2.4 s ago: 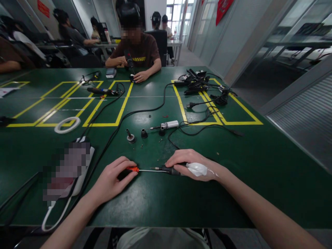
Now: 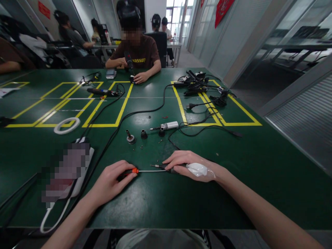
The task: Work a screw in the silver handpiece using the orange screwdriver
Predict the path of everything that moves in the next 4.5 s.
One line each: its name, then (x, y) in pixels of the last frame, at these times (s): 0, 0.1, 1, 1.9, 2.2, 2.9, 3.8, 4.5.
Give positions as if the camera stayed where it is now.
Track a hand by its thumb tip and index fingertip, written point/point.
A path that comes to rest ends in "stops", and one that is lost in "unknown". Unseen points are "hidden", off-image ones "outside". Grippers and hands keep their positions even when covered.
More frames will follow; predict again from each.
left hand: (135, 172)/(136, 173) (135, 173)/(136, 174) (135, 171)/(136, 171) (136, 169)/(137, 168) (137, 168)/(138, 167) (135, 170)/(137, 169) (135, 168)/(138, 165) (136, 171)/(139, 164)

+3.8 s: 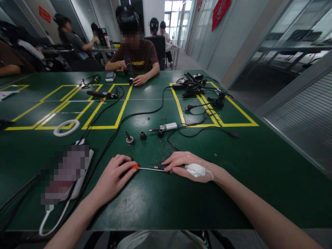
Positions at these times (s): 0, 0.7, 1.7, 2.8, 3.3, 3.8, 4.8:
right hand: (171, 170)/(164, 174) (171, 170)/(165, 175) (174, 163)/(168, 170) unknown

